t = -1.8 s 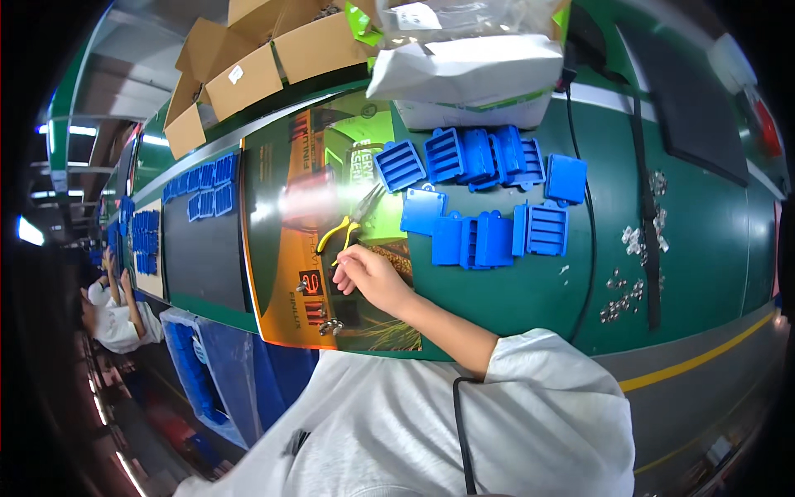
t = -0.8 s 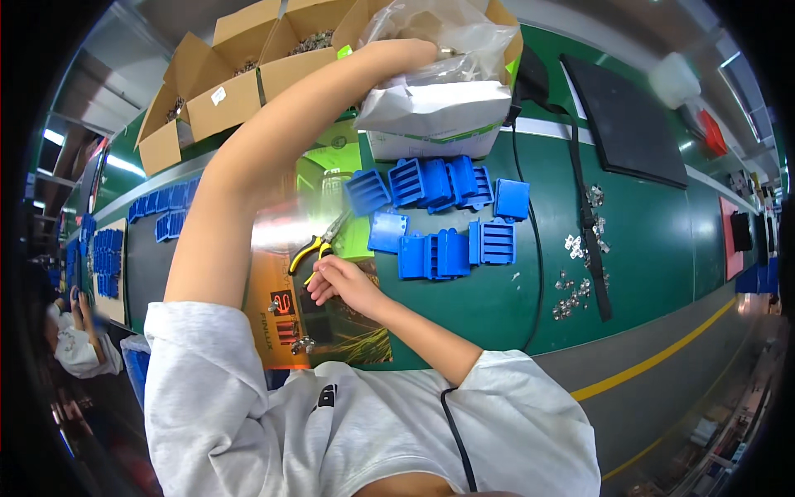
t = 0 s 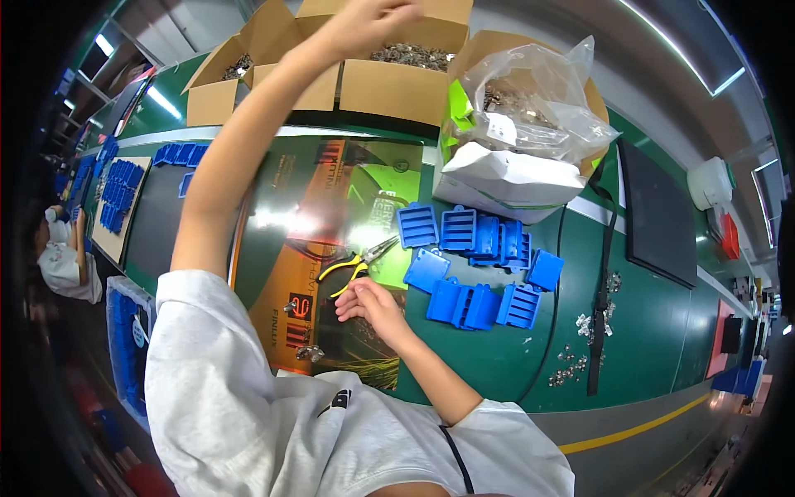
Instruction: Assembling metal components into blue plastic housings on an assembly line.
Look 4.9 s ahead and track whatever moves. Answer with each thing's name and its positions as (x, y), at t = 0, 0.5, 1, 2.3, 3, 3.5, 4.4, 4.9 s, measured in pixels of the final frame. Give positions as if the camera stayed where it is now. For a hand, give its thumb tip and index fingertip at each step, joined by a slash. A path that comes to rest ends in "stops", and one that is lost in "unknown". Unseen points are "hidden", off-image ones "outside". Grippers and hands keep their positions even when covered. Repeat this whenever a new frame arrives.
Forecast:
handful of dark metal spring contacts: hidden hidden hidden hidden hidden hidden (432, 64) (391, 71)
left hand: (422, 11)/(428, 11) (330, 33)/(331, 37) (422, 83)/(423, 78) (415, 135)/(413, 135) (435, 74)/(435, 77) (419, 79)/(408, 77) (439, 72)/(437, 76) (410, 48)/(397, 71)

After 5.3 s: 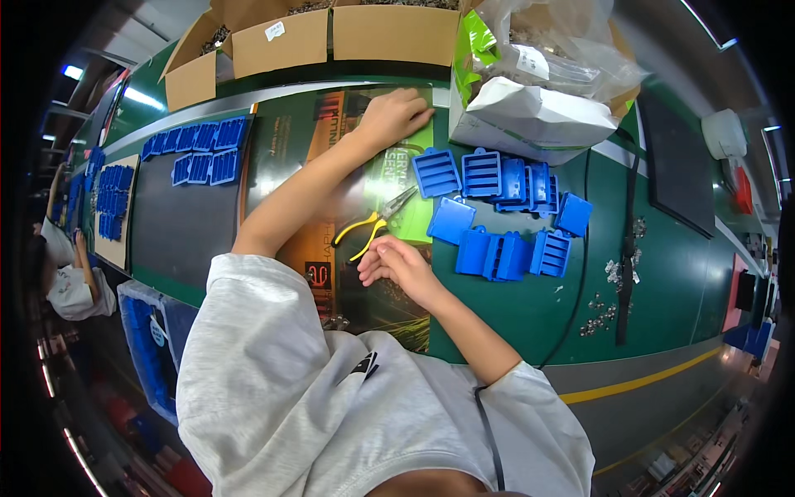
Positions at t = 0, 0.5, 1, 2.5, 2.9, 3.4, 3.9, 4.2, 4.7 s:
handful of shiny metal contact plates: hidden hidden hidden hidden (293, 13) (348, 118) (338, 121) stops
left hand: (432, 114)/(418, 113) (369, 56)/(375, 72) (327, 27)/(317, 24) (321, 6)/(314, 16) outside (363, 108)/(356, 109) (333, 100)/(343, 107) (309, 99)/(316, 100) (206, 21)/(209, 22)
right hand: (382, 247)/(370, 250) (383, 245)/(369, 248) (387, 245)/(372, 248) (385, 247)/(371, 249) (390, 243)/(377, 240) (387, 247)/(374, 228) (385, 247)/(376, 229) (384, 245)/(374, 230) (391, 244)/(376, 237)

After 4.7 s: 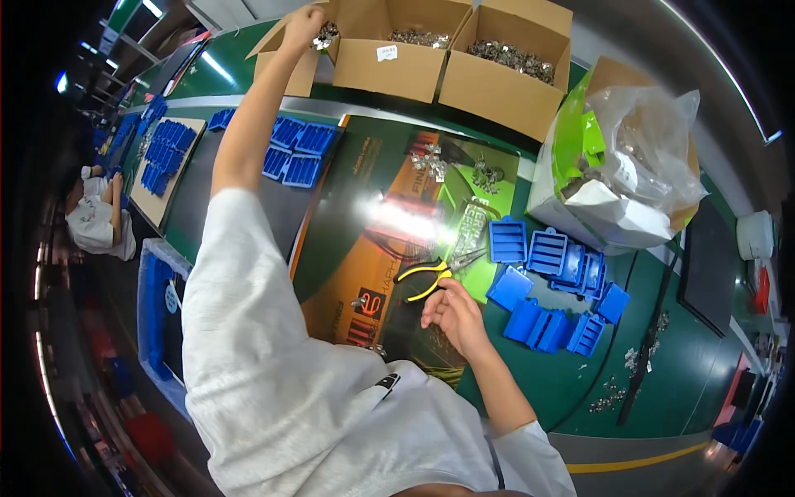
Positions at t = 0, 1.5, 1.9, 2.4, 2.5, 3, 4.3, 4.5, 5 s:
handful of silver metal tabs: hidden hidden (332, 41) (382, 129) (384, 144) (381, 151) stops
left hand: (319, 11)/(320, 13) (347, 63)/(338, 72) (347, 24)/(340, 33) (388, 121)/(381, 122) (394, 141)/(385, 139) (379, 149)/(380, 126) (343, 41)/(335, 44) (341, 36)/(331, 38) (343, 40)/(346, 48)

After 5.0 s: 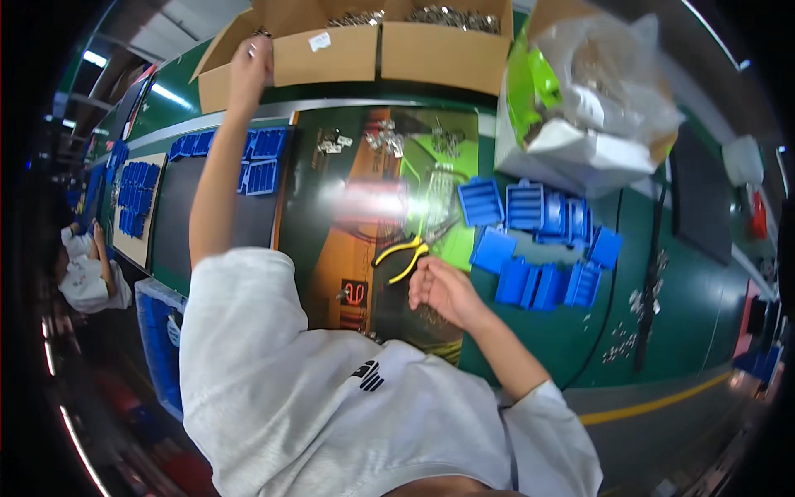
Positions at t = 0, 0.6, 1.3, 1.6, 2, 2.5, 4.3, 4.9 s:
small bunch of silver metal tabs: (255, 48) (334, 142) stops
left hand: (267, 46)/(273, 52) (296, 141)/(302, 135) (305, 297)/(310, 291) (299, 302)/(306, 300) (343, 328)/(339, 306) (350, 315)/(348, 290) (302, 304)/(307, 303) (298, 303)/(305, 302)
right hand: (435, 263)/(420, 266) (432, 265)/(418, 267) (436, 259)/(420, 263) (435, 261)/(417, 263) (459, 271)/(450, 261) (643, 233)/(643, 224) unknown

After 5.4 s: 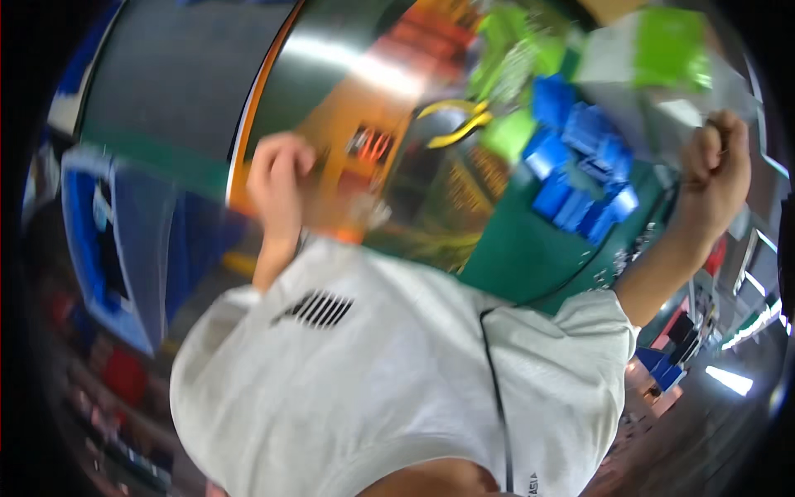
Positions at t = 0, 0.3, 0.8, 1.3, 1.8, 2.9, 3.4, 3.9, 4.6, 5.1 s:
blue plastic battery housing: (589, 216) (589, 216) (589, 216) (589, 216) (580, 216) (544, 32) (525, 51) (553, 35) (563, 75) (564, 70)
handful of metal spring plates: (713, 139) (381, 203) (404, 194) stops
left hand: (286, 146)/(297, 145) (279, 143)/(291, 137) (271, 145)/(282, 137) (355, 164)/(369, 128) (330, 162)/(345, 160) (529, 19)/(507, 8) (511, 32)/(489, 35) (515, 36)/(503, 36) (517, 14)/(519, 5) (516, 12)/(512, 9)
right hand: (718, 117)/(696, 109) (374, 203)/(377, 195) (498, 171)/(476, 166) (564, 223)/(582, 220) (561, 219)/(585, 222) (587, 42)/(543, 30) (558, 56)/(526, 40) (536, 54)/(569, 46) (593, 93)/(553, 46) (593, 85)/(550, 43)

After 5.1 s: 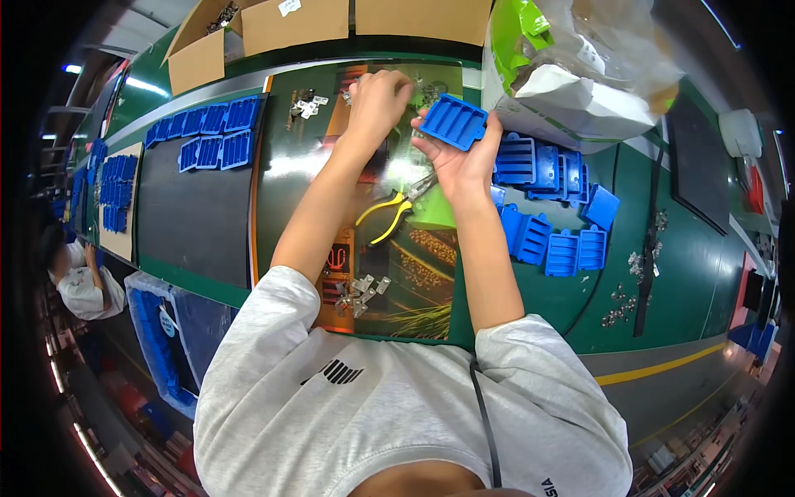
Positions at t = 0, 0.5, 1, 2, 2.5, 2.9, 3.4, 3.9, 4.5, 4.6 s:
blue plastic battery housing: (453, 122) (449, 124) (423, 136) (417, 142) (420, 140) (426, 139) stops
single metal spring contact: (411, 86) (398, 95) (426, 106) (429, 109) (431, 111) (430, 114) (432, 111) stops
left hand: (409, 89)/(407, 86) (393, 92)/(398, 91) (422, 109)/(419, 105) (425, 107)/(420, 102) (426, 106)/(421, 101) (422, 114)/(418, 106) (422, 109)/(423, 102) (426, 111)/(427, 103) (396, 92)/(402, 84) (353, 75)/(360, 70)
right hand: (497, 113)/(438, 103) (487, 103)/(432, 106) (455, 106)/(411, 119) (443, 115)/(399, 126) (448, 116)/(409, 116) (455, 118)/(418, 120) (453, 117)/(416, 121) (453, 118)/(415, 116) (457, 104)/(425, 116) (460, 104)/(430, 115)

